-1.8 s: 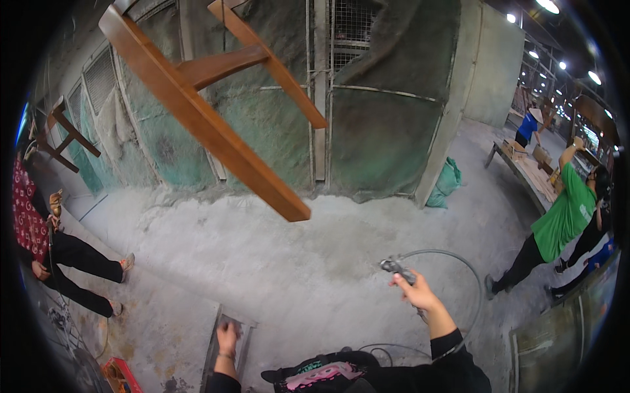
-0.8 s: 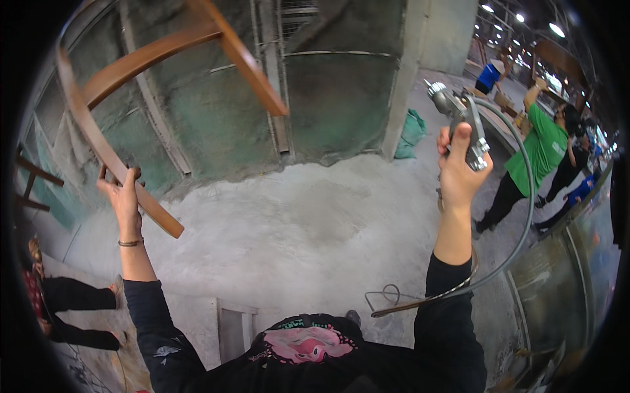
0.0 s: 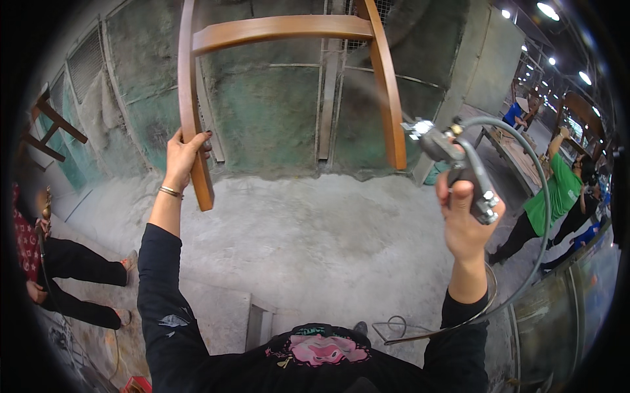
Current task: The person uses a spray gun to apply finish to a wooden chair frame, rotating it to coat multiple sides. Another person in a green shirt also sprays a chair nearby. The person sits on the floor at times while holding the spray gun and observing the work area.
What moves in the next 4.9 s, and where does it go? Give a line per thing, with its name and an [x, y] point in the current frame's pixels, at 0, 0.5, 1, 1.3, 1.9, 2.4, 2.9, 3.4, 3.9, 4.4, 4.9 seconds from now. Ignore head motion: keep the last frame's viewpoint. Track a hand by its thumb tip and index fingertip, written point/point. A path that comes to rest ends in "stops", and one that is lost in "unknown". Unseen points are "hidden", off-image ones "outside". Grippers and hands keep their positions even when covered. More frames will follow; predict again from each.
metal spray gun with hose: [458, 162] [419, 215] [452, 221] [444, 221] [429, 61] [421, 43] [427, 52] [278, 35] [338, 21] [243, 11] [187, 30]
brown wooden chair frame: [283, 28] [293, 23] [304, 13] [297, 17] [279, 22] [270, 22] [259, 24] [248, 30] [232, 35] [188, 45] [185, 49]
left hand: [207, 133]/[202, 129] [222, 140]/[214, 144] [205, 147]/[200, 151] [195, 151]/[193, 156] [178, 160]/[179, 161] [171, 163]/[174, 163] [168, 165]/[171, 164] [197, 152]/[193, 148] [180, 147]/[177, 143] [223, 142]/[201, 118] [216, 148]/[204, 127]
right hand: [450, 182]/[450, 148] [421, 248]/[413, 200] [457, 243]/[447, 207] [446, 241]/[445, 208] [417, 53]/[434, 45] [401, 34]/[420, 29] [403, 43]/[425, 32] [254, 51]/[279, 9] [322, 32]/[332, 22] [244, 13]/[255, 30] [177, 38]/[194, 41]

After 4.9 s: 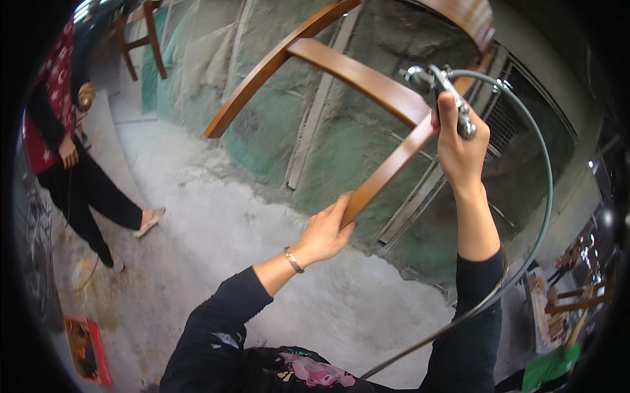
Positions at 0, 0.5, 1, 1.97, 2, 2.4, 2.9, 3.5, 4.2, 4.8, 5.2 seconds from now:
metal spray gun with hose: [443, 94] [367, 177] [544, 228] [536, 267] [533, 270] [552, 251] [534, 268] [489, 299] [543, 167] [469, 282] [463, 135]
brown wooden chair frame: [359, 79] [374, 87] [398, 87] [423, 93] [423, 91] [424, 93] [409, 94] [376, 82] [376, 82] [322, 62] [307, 57]
left hand: [353, 225]/[350, 191] [373, 234]/[374, 204] [337, 250]/[329, 229] [323, 233]/[314, 216] [323, 233]/[314, 216] [326, 231]/[316, 214] [317, 222]/[304, 205] [270, 198]/[269, 205] [270, 156]/[257, 134] [234, 161]/[224, 153] [257, 164]/[238, 154]
right hand: [435, 95]/[433, 109] [361, 191]/[360, 167] [558, 255]/[539, 217] [559, 280]/[535, 249] [557, 286]/[533, 251] [568, 277]/[546, 240] [548, 295]/[526, 257] [514, 320]/[480, 292] [557, 166]/[537, 178] [477, 301]/[474, 268] [490, 134]/[458, 149]

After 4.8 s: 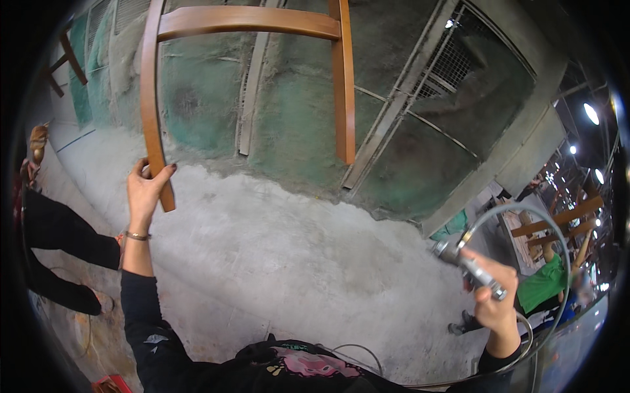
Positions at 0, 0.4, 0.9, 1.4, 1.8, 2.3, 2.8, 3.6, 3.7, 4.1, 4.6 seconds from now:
metal spray gun with hose: [469, 267] [465, 110] [413, 101] [351, 96] [295, 104] [279, 33] outside [319, 24] [284, 14] hidden [313, 169]
brown wooden chair frame: [251, 20] [234, 18] [227, 20] [195, 24] [171, 28] [189, 23] [215, 18] [189, 20] [184, 19] [168, 24] [159, 30]
left hand: [171, 166]/[158, 158] [198, 161]/[174, 154] [200, 149]/[196, 149] [175, 155]/[186, 142] [184, 168]/[188, 152] [217, 164]/[215, 150] [252, 153]/[246, 143] [231, 129]/[226, 125] [227, 126]/[224, 122] [214, 123]/[217, 119] [88, 90]/[96, 89]
right hand: [481, 294]/[469, 246] [508, 120]/[452, 122] [488, 164]/[409, 111] [335, 109]/[346, 86] [271, 106]/[292, 102] [261, 36]/[274, 29] outside [308, 35]/[312, 34] [270, 25]/[280, 23] unknown

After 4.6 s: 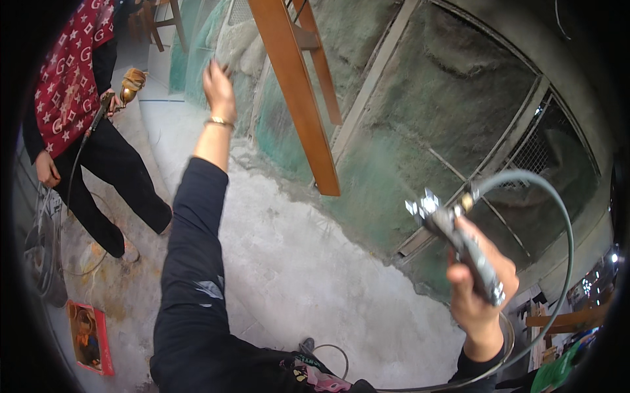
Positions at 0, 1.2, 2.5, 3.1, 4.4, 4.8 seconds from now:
metal spray gun with hose: [458, 244] [504, 217] [428, 229] [439, 215] [445, 180] [402, 194]
brown wooden chair frame: [303, 44] [312, 56] [296, 72] [285, 58] [336, 58] [342, 55]
left hand: [217, 64]/[221, 67] [260, 22]/[285, 35] [300, 94]/[294, 93] [270, 66]/[264, 50] [338, 53]/[334, 49] [336, 49]/[338, 46]
right hand: [429, 276]/[459, 221] [491, 284]/[505, 196] [421, 235]/[424, 224] [434, 218]/[439, 208] [432, 191]/[450, 177] [401, 196]/[407, 194]

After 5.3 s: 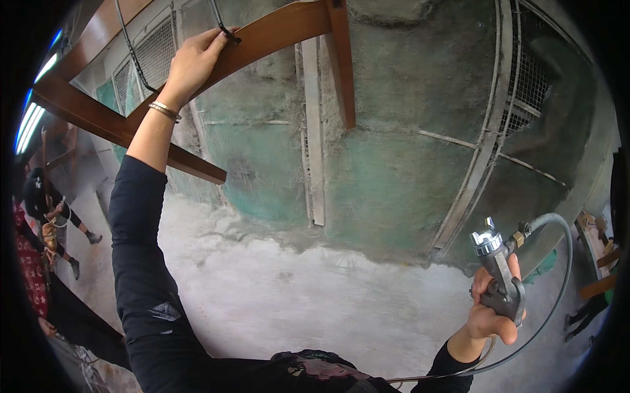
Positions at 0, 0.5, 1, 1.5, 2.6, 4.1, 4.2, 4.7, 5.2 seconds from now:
metal spray gun with hose: [500, 273] [486, 259] [418, 250] [469, 228] [293, 249] [369, 371] [370, 373] outside outside
brown wooden chair frame: [236, 49] [259, 33] [245, 34] [234, 43] [202, 90] hidden hidden hidden hidden
left hand: [225, 35]/[232, 31] [256, 7]/[259, 10] outside/[269, 4] [257, 8]/[255, 10] [240, 1]/[244, 5] [268, 235]/[270, 231] [315, 274]/[317, 274] [454, 334]/[447, 339] [585, 271]/[580, 262]
right hand: [510, 350]/[511, 249] [502, 348]/[500, 234] [435, 331]/[425, 224] [501, 337]/[485, 184] [284, 293]/[295, 223] [367, 368]/[372, 365] [369, 375]/[373, 372] outside outside

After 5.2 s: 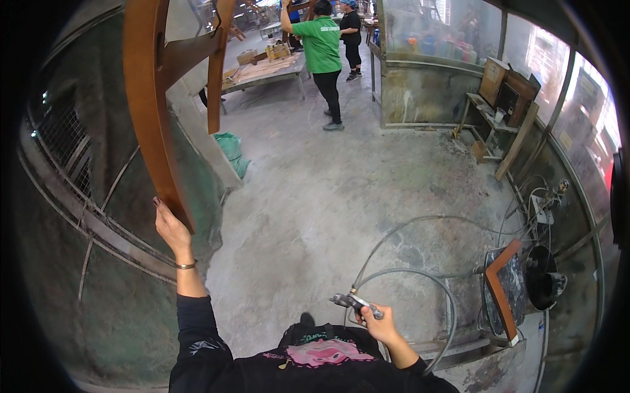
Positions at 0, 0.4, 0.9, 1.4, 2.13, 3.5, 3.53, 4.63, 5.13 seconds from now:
metal spray gun with hose: [356, 305] [390, 280] [402, 227] [399, 191] [417, 166] [410, 176] [410, 177] [407, 168] [440, 111]
brown wooden chair frame: [189, 54] [273, 25] [318, 13] [262, 16] [200, 52] [184, 66] [176, 73] [128, 111] [117, 123]
left hand: [157, 200]/[159, 193] [233, 97]/[243, 81] outside outside/[228, 5] [192, 31]/[166, 50] [265, 226]/[233, 250] [260, 240]/[228, 274] [240, 281]/[220, 292] [243, 308]/[221, 322]
right hand: [360, 307]/[356, 314] [395, 281]/[387, 295] [409, 223]/[399, 239] [405, 188]/[398, 201] [419, 164]/[422, 175] [412, 175]/[418, 183] [412, 176]/[418, 184] [411, 176]/[406, 176] [451, 117]/[440, 127]

